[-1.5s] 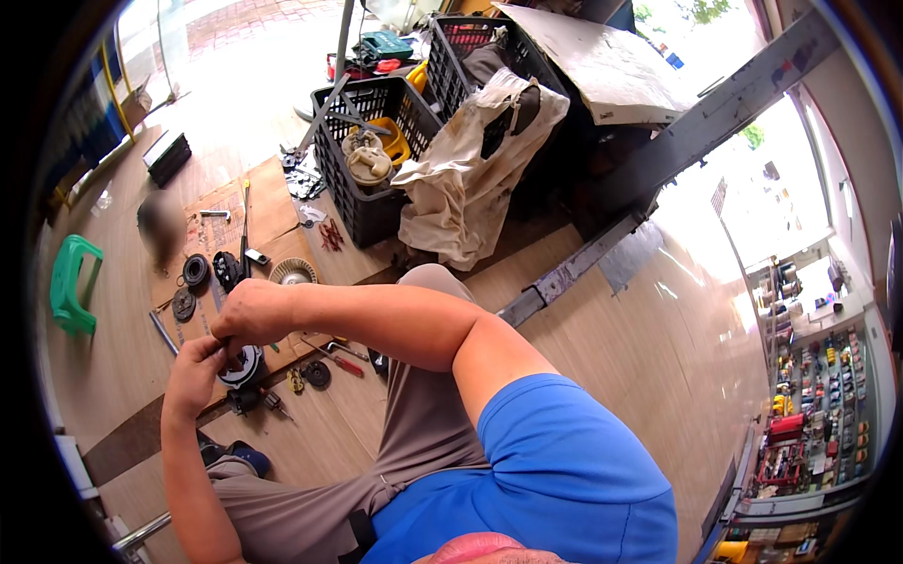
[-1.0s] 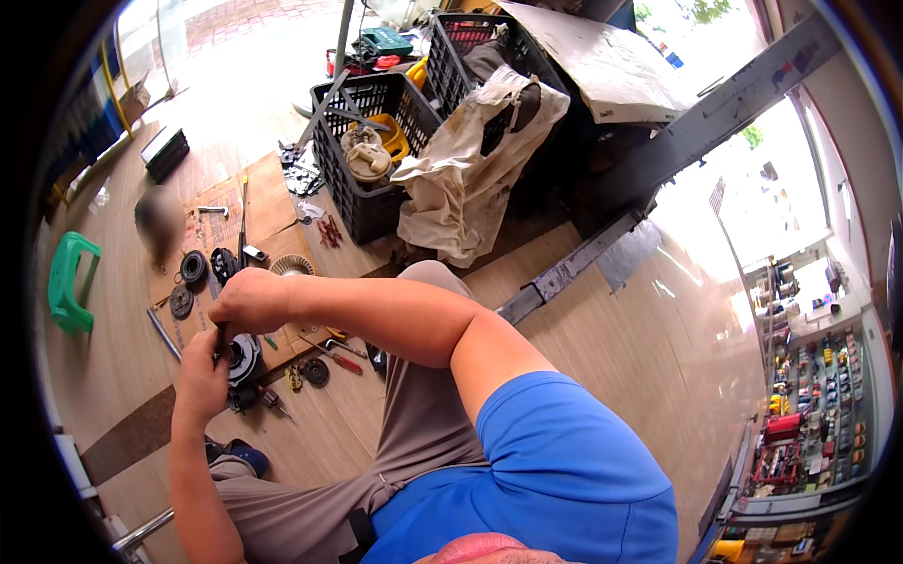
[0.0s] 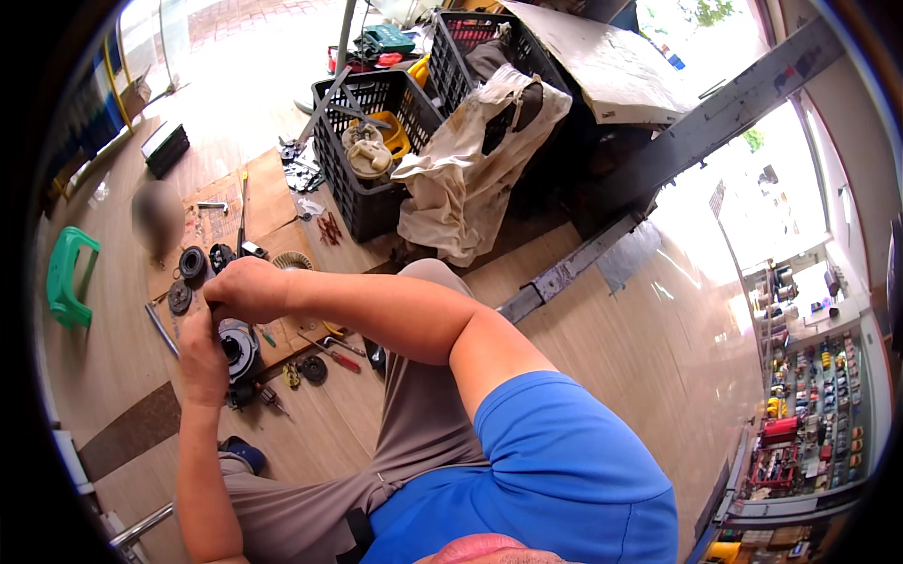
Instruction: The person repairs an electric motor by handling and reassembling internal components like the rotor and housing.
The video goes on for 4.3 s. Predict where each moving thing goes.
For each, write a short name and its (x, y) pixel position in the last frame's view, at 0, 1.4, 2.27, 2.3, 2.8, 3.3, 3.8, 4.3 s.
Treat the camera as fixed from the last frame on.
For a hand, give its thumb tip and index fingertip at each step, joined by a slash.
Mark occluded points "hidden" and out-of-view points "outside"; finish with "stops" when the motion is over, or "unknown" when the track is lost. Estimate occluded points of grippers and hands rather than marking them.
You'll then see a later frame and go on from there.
thin copper wire bundle: (212, 310) (195, 301) (178, 316) (177, 319) (174, 319) (185, 316) (184, 322) (186, 308)
left hand: (208, 321)/(216, 313) (184, 294)/(198, 289) (149, 293)/(162, 295) (147, 293)/(159, 297) (147, 287)/(161, 292) (165, 298)/(179, 302) (164, 303)/(178, 305) (173, 295)/(187, 288)
right hand: (219, 320)/(224, 305) (200, 311)/(197, 306) (197, 332)/(197, 327) (197, 333)/(197, 328) (199, 353)/(201, 350) (197, 338)/(196, 328) (203, 343)/(204, 326) (197, 322)/(206, 324)

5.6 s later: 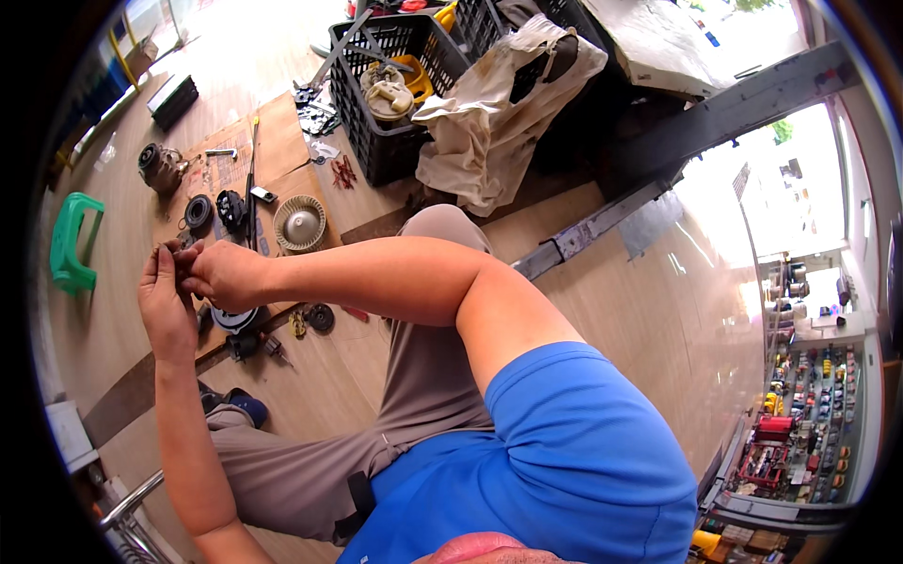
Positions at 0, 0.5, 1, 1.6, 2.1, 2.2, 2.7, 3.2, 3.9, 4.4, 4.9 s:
thin copper wire bundle: (178, 262) (174, 265) (188, 275) (206, 275) (206, 268) (205, 268) (205, 268) (204, 265) (211, 252) (193, 250) (176, 256)
left hand: (164, 251)/(179, 245) (145, 247)/(158, 243) (172, 248)/(183, 253) (204, 273)/(218, 269) (208, 274)/(217, 274) (209, 275)/(217, 273) (212, 272)/(219, 274) (210, 272)/(215, 272) (209, 258)/(209, 258) (191, 255)/(200, 262) (156, 246)/(172, 250)
right hand: (185, 287)/(197, 288) (198, 288)/(205, 279) (218, 295)/(221, 282) (211, 270)/(219, 262) stops

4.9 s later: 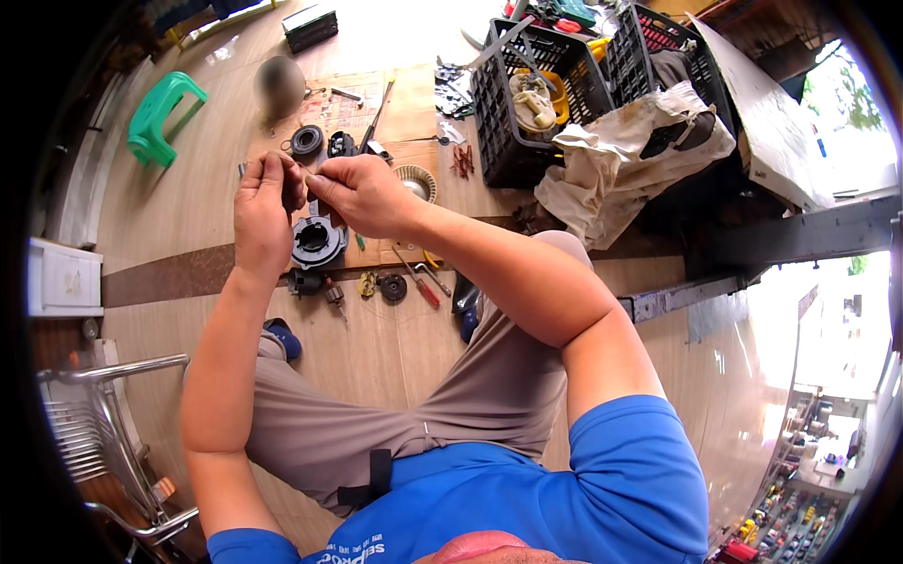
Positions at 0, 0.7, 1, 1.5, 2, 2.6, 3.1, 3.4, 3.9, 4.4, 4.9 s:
thin copper wire bundle: (295, 172) (285, 180) (283, 180) (276, 189) (274, 191) (317, 203) (323, 204) (330, 208) (321, 184) (304, 181) (291, 185)
left hand: (276, 153)/(293, 165) (250, 148)/(282, 150) (257, 150)/(284, 153) (253, 147)/(271, 156) (258, 145)/(270, 162) (317, 191)/(329, 206) (323, 205)/(334, 219) (331, 216)/(338, 224) (317, 186)/(325, 193) (288, 166)/(305, 168) (279, 161)/(297, 171)
right hand: (309, 180)/(319, 203) (297, 215)/(311, 239) (298, 214)/(310, 240) (291, 228)/(307, 246) (302, 232)/(317, 230) (324, 217)/(335, 207) (331, 210)/(338, 196) (338, 212)/(340, 201) (331, 187)/(339, 179) (321, 194)/(324, 196) (308, 214)/(308, 214)

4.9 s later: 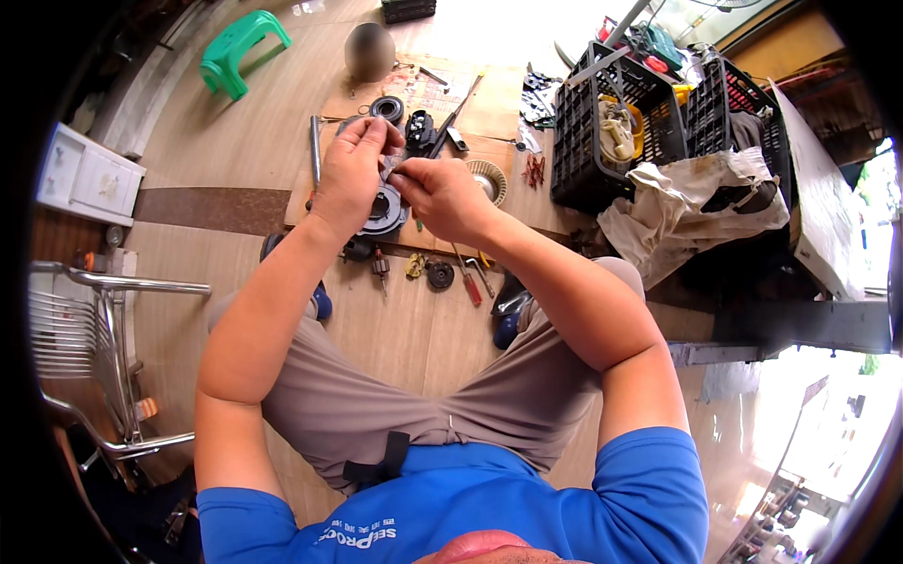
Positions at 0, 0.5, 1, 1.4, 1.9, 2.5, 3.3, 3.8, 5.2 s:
thin copper wire bundle: (385, 147) (366, 137) (353, 149) (384, 168) (409, 173) (415, 181) (423, 146) (423, 158) (387, 167)
left hand: (380, 120)/(395, 135) (336, 98)/(359, 107) (335, 99)/(351, 113) (376, 130)/(383, 150) (406, 162)/(413, 182) (414, 177)/(413, 203) (417, 151)/(412, 172) (421, 163)/(416, 168) (379, 85)/(391, 113)
right hand: (395, 180)/(394, 180) (389, 176)/(394, 182) (386, 198)/(393, 198) (407, 207)/(411, 198) (414, 187)/(421, 177) (426, 180)/(425, 167) (442, 145)/(441, 140) (434, 148)/(439, 146) (378, 177)/(367, 194)

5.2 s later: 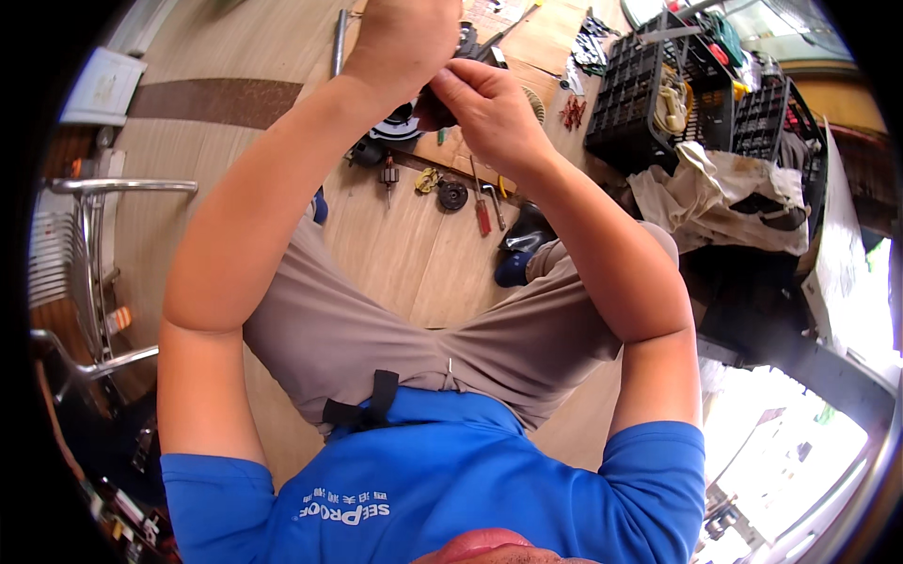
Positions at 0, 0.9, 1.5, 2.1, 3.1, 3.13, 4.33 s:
thin copper wire bundle: (446, 59) (400, 12) (420, 24) (426, 31) (435, 18) stops
left hand: outside outside outside/(422, 13) outside/(439, 29) outside/(447, 14) stops
right hand: (431, 69)/(410, 87) (415, 70)/(415, 69) (416, 69)/(423, 50) (422, 75)/(432, 82) (422, 67)/(426, 77) (421, 65)/(424, 77) (430, 49)/(422, 72)

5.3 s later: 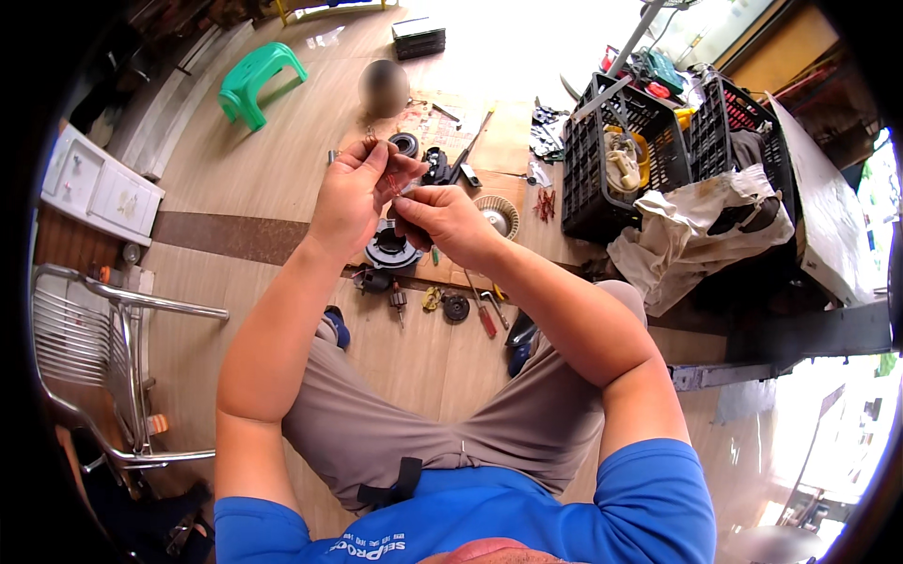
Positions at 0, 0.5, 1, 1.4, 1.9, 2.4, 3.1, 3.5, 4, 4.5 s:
thin copper wire bundle: (387, 166) (403, 164) (420, 183) (433, 193) (432, 190) (432, 197) (431, 193) (433, 189) (431, 194) (421, 214)
left hand: (378, 147)/(392, 153) (409, 166)/(415, 160) (410, 182)/(418, 181) (421, 211)/(428, 210) (418, 216)/(422, 197) (406, 210)/(416, 203) (407, 199)/(415, 193) (398, 204)/(408, 192) (407, 202)/(411, 193) (409, 221)/(415, 223)
right hand: (398, 199)/(393, 218) (408, 193)/(402, 206) (438, 205)/(440, 194) (446, 191)/(454, 175) (446, 186)/(449, 177) (447, 201)/(445, 195) (447, 194)/(452, 191) (460, 192)/(469, 190) (456, 203)/(468, 200) (445, 216)/(440, 214)

